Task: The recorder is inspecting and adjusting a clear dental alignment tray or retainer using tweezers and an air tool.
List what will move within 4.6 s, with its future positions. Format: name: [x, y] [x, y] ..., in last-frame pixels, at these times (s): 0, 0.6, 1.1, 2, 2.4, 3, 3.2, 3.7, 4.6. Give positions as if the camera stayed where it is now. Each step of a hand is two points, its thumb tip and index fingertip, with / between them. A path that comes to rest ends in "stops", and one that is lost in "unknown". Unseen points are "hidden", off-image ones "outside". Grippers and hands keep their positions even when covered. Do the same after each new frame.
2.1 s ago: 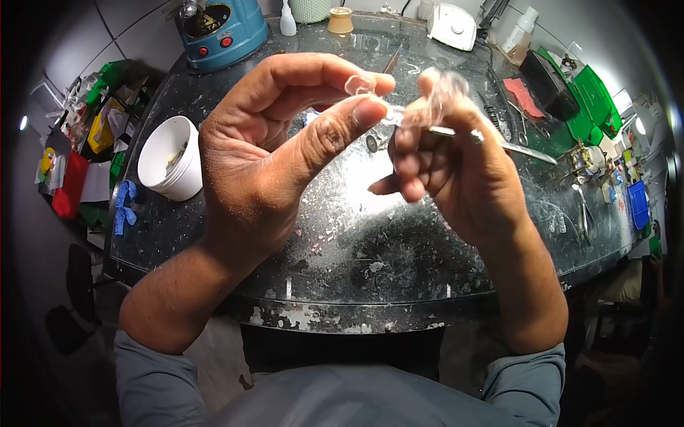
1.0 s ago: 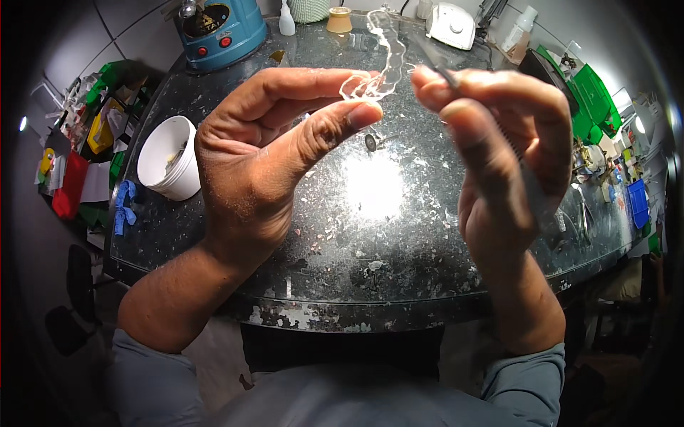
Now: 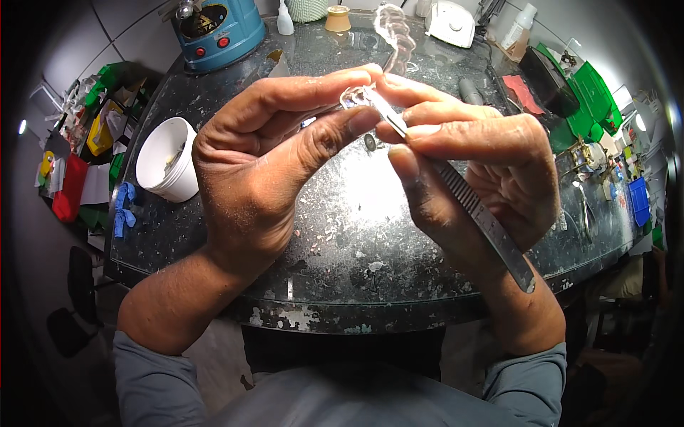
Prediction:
clear dental aligner tray: [391, 59] [390, 62] [398, 81] [395, 82] [377, 106] [369, 88] [369, 91] [364, 97] [374, 87]
steel scalpel: [456, 187] [453, 186] [451, 189] [494, 166] [491, 166] [488, 163] [487, 160] [484, 159] [481, 156]
left hand: [340, 130]/[349, 84] [348, 122]/[356, 68] [338, 121]/[354, 56] [361, 131]/[376, 78] [366, 131]/[373, 72] [344, 116]/[360, 65] [341, 116]/[356, 67] [324, 102]/[359, 50] [329, 89]/[349, 65]
right hand: [393, 155]/[430, 127] [400, 168]/[440, 128] [397, 164]/[444, 128] [412, 112]/[414, 80] [404, 121]/[415, 93] [395, 124]/[410, 78] [395, 125]/[410, 79] [395, 129]/[397, 75] [399, 120]/[418, 56]

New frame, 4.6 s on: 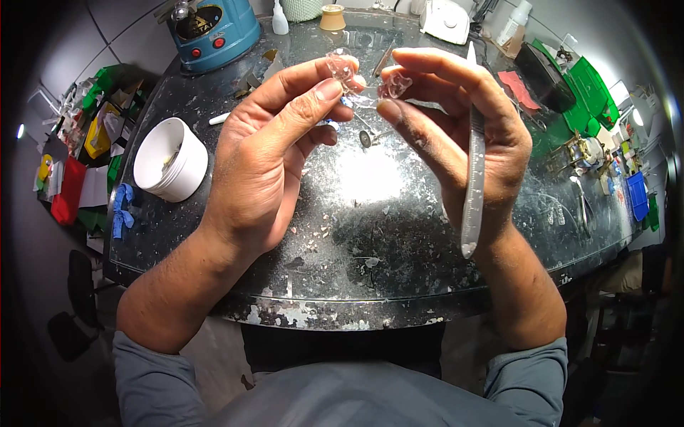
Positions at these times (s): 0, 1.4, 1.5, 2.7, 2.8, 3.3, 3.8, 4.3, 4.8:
clear dental aligner tray: [367, 83] [381, 132] [380, 132] [376, 77] [365, 84] [378, 81] [380, 90] [381, 83] [386, 91]
steel scalpel: [476, 149] [480, 150] [481, 150] [481, 139] [458, 150] [471, 149] [468, 149] [480, 149] [487, 155]
left hand: [322, 87]/[342, 62] [354, 111]/[375, 74] [357, 115]/[374, 75] [344, 106]/[346, 76] [340, 103]/[343, 73] [329, 100]/[331, 70] [338, 116]/[349, 73] [340, 108]/[329, 68] [330, 102]/[348, 57]
right hand: [392, 116]/[410, 52] [401, 92]/[398, 71] [401, 93]/[397, 70] [402, 91]/[393, 81] [379, 108]/[380, 97] [400, 106]/[396, 83] [391, 118]/[393, 86] [405, 109]/[414, 74] [423, 96]/[424, 70]

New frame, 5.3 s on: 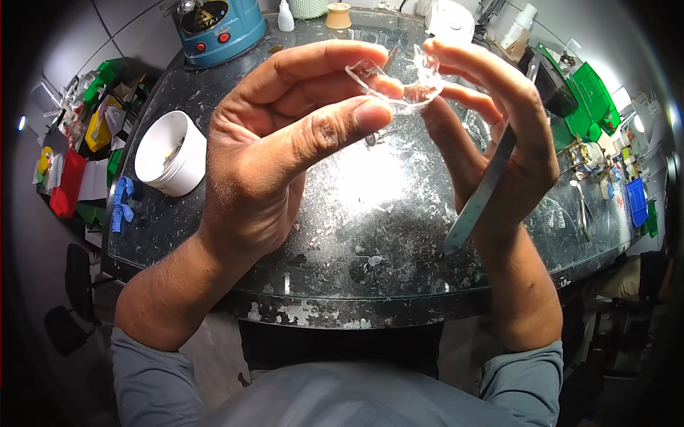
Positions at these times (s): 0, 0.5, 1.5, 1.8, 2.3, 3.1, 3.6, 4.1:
clear dental aligner tray: [398, 88] [371, 63] [358, 57] [362, 57] [361, 55] [362, 54] stops
steel scalpel: [499, 158] [517, 94] [460, 159] [470, 161] [463, 159] [466, 161] [471, 172] [415, 205]
left hand: [359, 116]/[367, 43] [349, 102]/[342, 39] [343, 107]/[341, 51] [344, 108]/[342, 52] [340, 108]/[339, 55] [346, 113]/[340, 51] [341, 106]/[336, 44] [341, 102]/[335, 54]
right hand: [429, 96]/[457, 41] [548, 95]/[507, 17] [407, 131]/[427, 102] [412, 128]/[430, 101] [407, 134]/[423, 108] [405, 131]/[428, 109] [410, 136]/[438, 114] [364, 176]/[385, 158]

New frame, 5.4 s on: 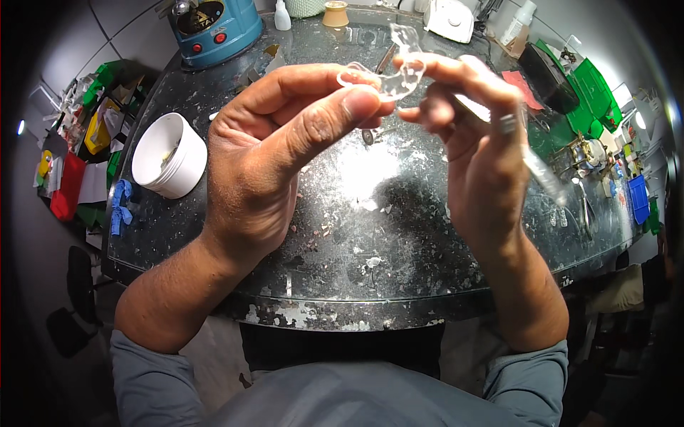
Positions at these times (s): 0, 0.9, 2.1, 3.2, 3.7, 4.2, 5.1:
clear dental aligner tray: [393, 75] [375, 43] [367, 46] [313, 78] [315, 54] [365, 84] [455, 74]
steel scalpel: [513, 144] [462, 149] [448, 142] [518, 69] [493, 143] stops
left hand: [341, 108]/[361, 76] [344, 112]/[344, 68] [336, 114]/[341, 85] [271, 65]/[288, 66] [337, 39]/[327, 62] [377, 80]/[375, 52] [320, 105]/[294, 103]
right hand: [492, 75]/[427, 60] [398, 129]/[430, 98] [393, 141]/[406, 109] [501, 44]/[486, 34] [515, 95]/[526, 92] [378, 102]/[371, 65] [456, 71]/[449, 47]

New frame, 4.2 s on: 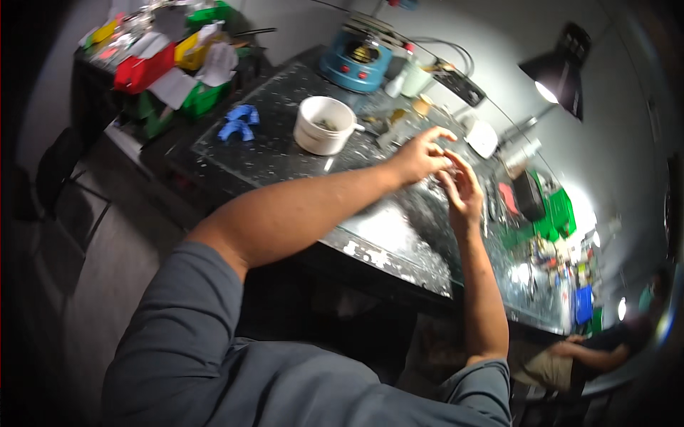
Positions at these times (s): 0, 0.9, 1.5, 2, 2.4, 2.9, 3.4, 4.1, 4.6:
clear dental aligner tray: [445, 160] [480, 175] [485, 171] [480, 166] [478, 164] [445, 174] [442, 177] [444, 168] [443, 166]
blue dental arch model: [421, 167] [411, 167] [401, 166] [397, 169] [423, 155] [439, 173] [438, 179] [444, 169] [444, 167]
left hand: [452, 161]/[456, 148] [409, 158]/[393, 148] [425, 130]/[402, 132] [392, 153]/[392, 145] [416, 145]/[417, 142] [442, 152]/[442, 166] [443, 163]/[440, 167] [440, 153]/[440, 163] [438, 154]/[438, 163]
right hand: [447, 172]/[452, 152] [482, 173]/[483, 159] [487, 171]/[493, 165] [485, 167]/[488, 163] [481, 168]/[486, 164] [448, 178]/[453, 163] [445, 179]/[447, 164] [458, 172]/[452, 169] [453, 171]/[453, 171]

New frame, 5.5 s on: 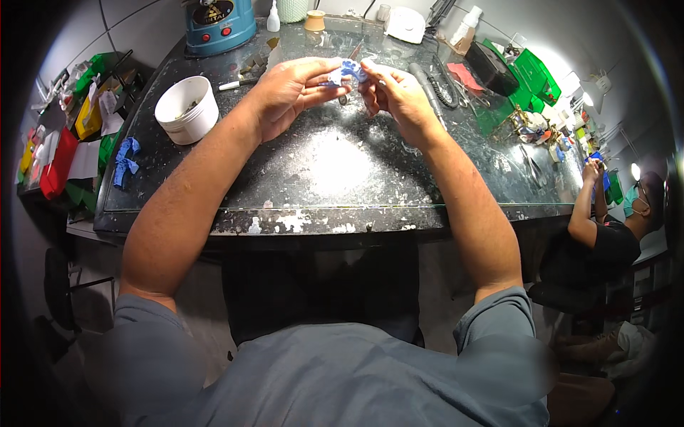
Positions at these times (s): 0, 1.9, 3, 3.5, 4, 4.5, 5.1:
clear dental aligner tray: [349, 69] [332, 10] hidden hidden hidden hidden hidden
blue dental arch model: [348, 70] [338, 16] [330, 278] [329, 282] [331, 282] [328, 275] [320, 268]
metal air blow gun: hidden hidden [446, 317] [405, 311] [391, 314] [384, 313] [393, 311]
left hand: [331, 55]/[343, 65] [289, 21]/[314, 16] [340, 254]/[358, 263] [340, 268]/[344, 269] [340, 260]/[353, 265] [335, 255]/[349, 256] [322, 251]/[329, 254]
right hand: [369, 62]/[361, 86] [465, 259]/[481, 252] [431, 322]/[435, 309] [386, 314]/[401, 313] [374, 318]/[387, 317] [366, 317]/[380, 315] [375, 313]/[387, 311]

